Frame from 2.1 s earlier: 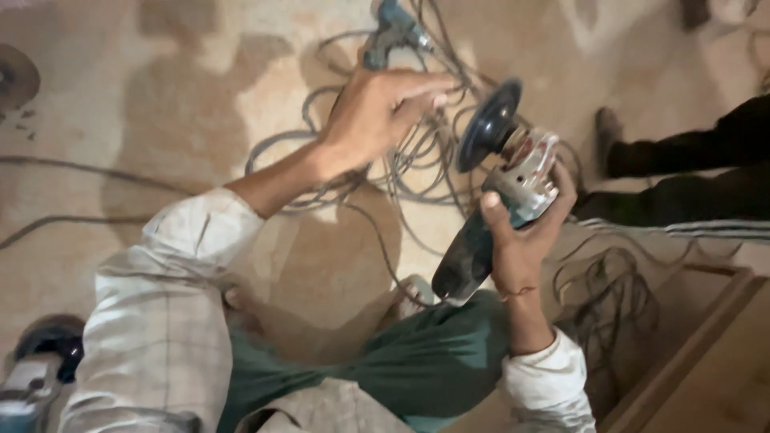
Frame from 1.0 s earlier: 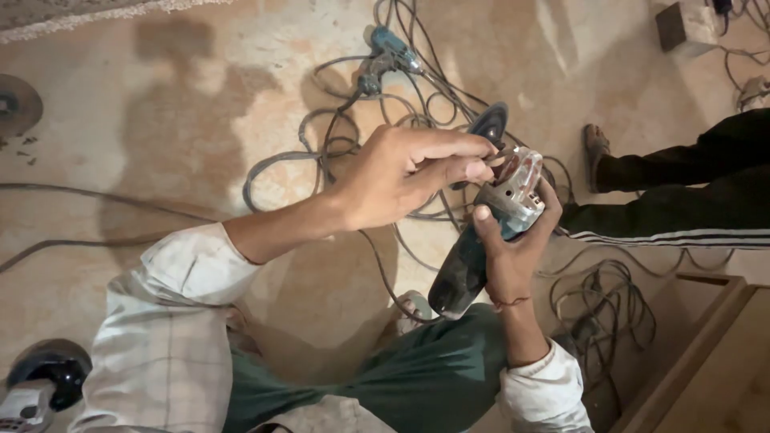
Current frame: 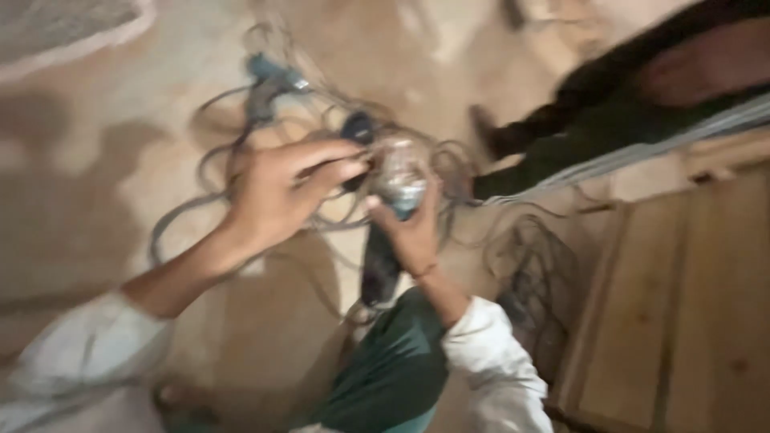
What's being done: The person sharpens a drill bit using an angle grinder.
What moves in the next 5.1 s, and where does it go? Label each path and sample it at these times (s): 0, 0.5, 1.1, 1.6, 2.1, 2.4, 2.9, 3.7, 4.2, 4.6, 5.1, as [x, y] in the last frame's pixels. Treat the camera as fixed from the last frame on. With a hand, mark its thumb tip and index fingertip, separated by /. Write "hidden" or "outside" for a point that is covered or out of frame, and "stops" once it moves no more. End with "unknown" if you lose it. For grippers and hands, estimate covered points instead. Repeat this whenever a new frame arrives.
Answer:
angle grinder with worn metal head: [389, 214] [379, 210] [376, 213] [378, 213] [374, 215] [372, 214] [377, 213] [422, 212] [421, 215] [423, 215] [413, 218]
small metal drill bit: [366, 154] [362, 157] [360, 160] [359, 157] [349, 154] [346, 150] [357, 154] [341, 136] [337, 130] [344, 139] [343, 142]
left hand: [351, 170]/[355, 151] [346, 172]/[350, 155] [347, 175]/[349, 157] [344, 171]/[347, 151] [340, 167]/[339, 146] [338, 166]/[338, 144] [346, 167]/[349, 147] [329, 153]/[333, 129] [329, 147]/[327, 121] [333, 152]/[330, 130] [332, 153]/[334, 136]
right hand: [371, 205]/[414, 165] [361, 200]/[397, 166] [359, 201]/[393, 167] [362, 200]/[398, 167] [360, 201]/[394, 167] [358, 200]/[392, 165] [364, 204]/[401, 169] [411, 214]/[457, 171] [408, 225]/[455, 174] [406, 233]/[459, 179] [396, 242]/[451, 185]

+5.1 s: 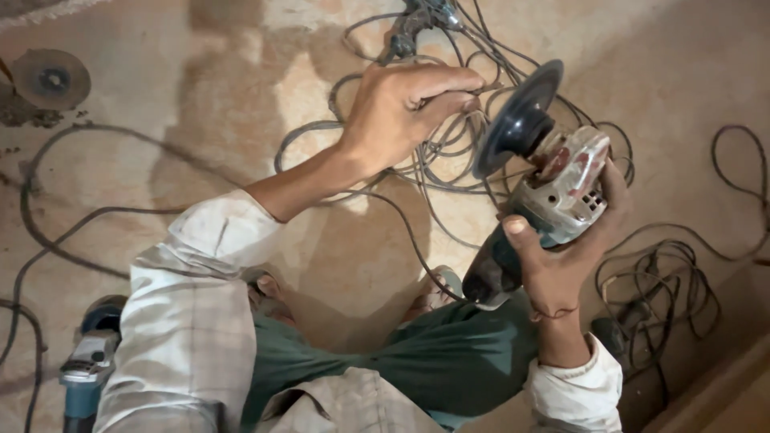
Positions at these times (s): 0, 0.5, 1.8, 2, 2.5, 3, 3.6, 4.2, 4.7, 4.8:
angle grinder with worn metal head: [539, 202] [537, 204] [535, 207] [540, 207] [532, 205] [523, 207] [510, 206] [509, 209] [497, 220] [491, 214]
small metal drill bit: [486, 89] [487, 91] [478, 90] [478, 86] [485, 92] [474, 95] [500, 137] [504, 137] [496, 119] [493, 115]
left hand: [468, 101]/[478, 80] [466, 101]/[476, 81] [462, 102]/[469, 79] [466, 103]/[470, 80] [471, 112]/[478, 88] [460, 115]/[467, 94] [478, 150]/[497, 122] [480, 155]/[501, 124] [463, 139]/[486, 107] [461, 135]/[479, 104]
right hand: [510, 225]/[603, 174] [502, 225]/[597, 172] [514, 210]/[591, 164] [522, 204]/[586, 159] [528, 186]/[568, 155] [518, 186]/[557, 157] [493, 191]/[533, 152] [492, 195]/[533, 156] [475, 186]/[503, 153] [475, 188]/[503, 160]

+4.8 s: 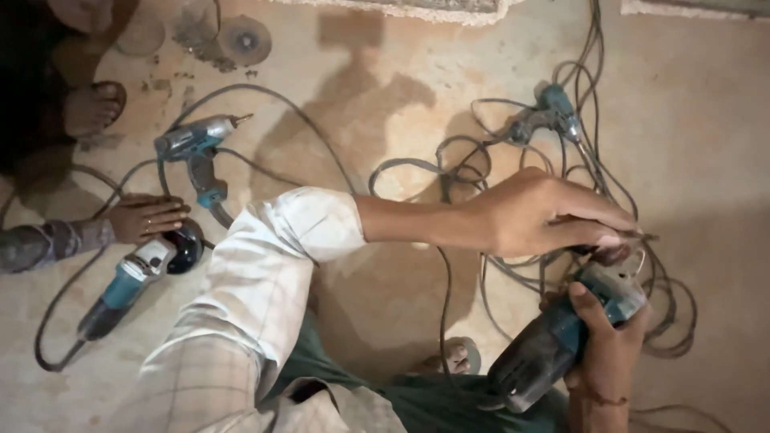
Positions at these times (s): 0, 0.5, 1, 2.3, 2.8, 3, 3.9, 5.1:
angle grinder with worn metal head: [577, 315] [573, 327] [620, 331] [601, 324] [591, 341] [586, 322] [591, 324] [626, 316]
small metal drill bit: [642, 236] [624, 218] [594, 203] [610, 232] [628, 272] hidden hidden [611, 212]
left hand: [604, 238]/[633, 221] [596, 226]/[620, 210] [574, 214]/[587, 194] [592, 238]/[607, 222] [594, 281]/[616, 271] [571, 306]/[599, 311] [585, 239]/[605, 224] [588, 210]/[603, 200]
right hand: [574, 286]/[606, 273] [580, 302]/[583, 281] [611, 325]/[663, 301] [616, 300]/[630, 301] [611, 300]/[607, 284] [597, 297]/[584, 278] [593, 306]/[601, 285] [584, 319]/[679, 316]

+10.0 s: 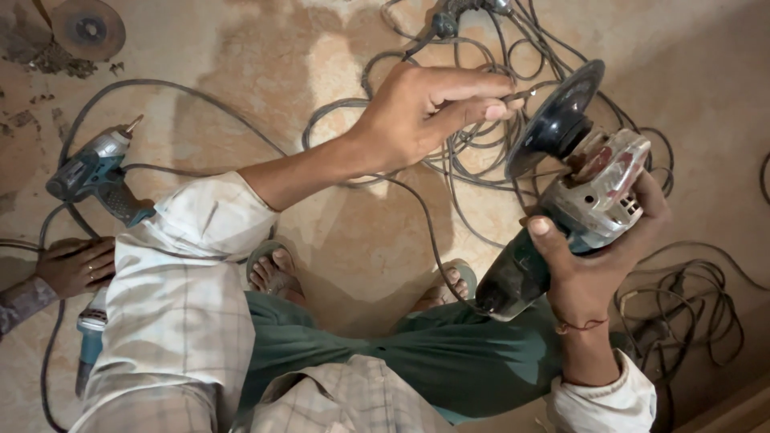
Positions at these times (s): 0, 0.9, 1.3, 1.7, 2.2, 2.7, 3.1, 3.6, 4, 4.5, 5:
angle grinder with worn metal head: [570, 204] [522, 211] [523, 215] [545, 215] [568, 205] [559, 198] [555, 196] [573, 203] [581, 204] [562, 198] [553, 198]
small metal drill bit: [519, 96] [472, 60] [460, 69] [467, 66] [478, 52] [479, 40] [472, 47] [485, 59] [494, 64] [503, 79] [513, 82]
left hand: [490, 109]/[509, 85] [457, 82]/[463, 58] [447, 92]/[453, 76] [457, 87]/[464, 75] [466, 69]/[475, 48] [468, 63]/[479, 40] [464, 66]/[474, 48] [470, 81]/[483, 53] [475, 84]/[487, 55] [481, 92]/[490, 66] [476, 94]/[492, 67]
right hand: [537, 219]/[628, 177] [531, 172]/[528, 162] [537, 174]/[531, 166] [552, 188]/[572, 163] [571, 193]/[553, 177] [556, 184]/[580, 172] [538, 190]/[575, 170] [542, 206]/[582, 165] [555, 220]/[588, 178] [519, 222]/[615, 181] [509, 230]/[608, 185]

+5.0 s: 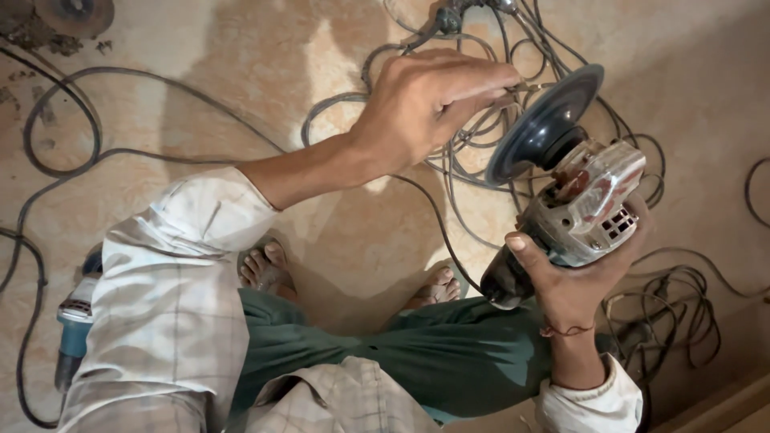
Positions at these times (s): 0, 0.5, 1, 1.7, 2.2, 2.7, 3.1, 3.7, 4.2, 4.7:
angle grinder with worn metal head: [563, 207] [561, 207] [561, 207] [567, 205] [565, 205] [570, 205] [568, 205] [580, 207] [588, 206] [590, 206]
small metal drill bit: [533, 87] [528, 88] [525, 88] [526, 91] [526, 91] [522, 99] [524, 99] [521, 103] [526, 103] [525, 96]
left hand: [493, 96]/[513, 70] [490, 95]/[510, 73] [491, 96]/[510, 73] [493, 97]/[508, 76] [494, 99]/[511, 75] [484, 100]/[509, 81] [488, 100]/[511, 82] [493, 104]/[514, 86] [505, 116]/[520, 91] [504, 114]/[521, 90]
right hand: [517, 238]/[619, 196] [514, 239]/[619, 197] [513, 238]/[615, 196] [524, 234]/[628, 189] [520, 237]/[619, 193] [529, 235]/[623, 197] [525, 237]/[622, 195] [535, 231]/[632, 187] [549, 228]/[640, 192] [550, 224]/[638, 194]

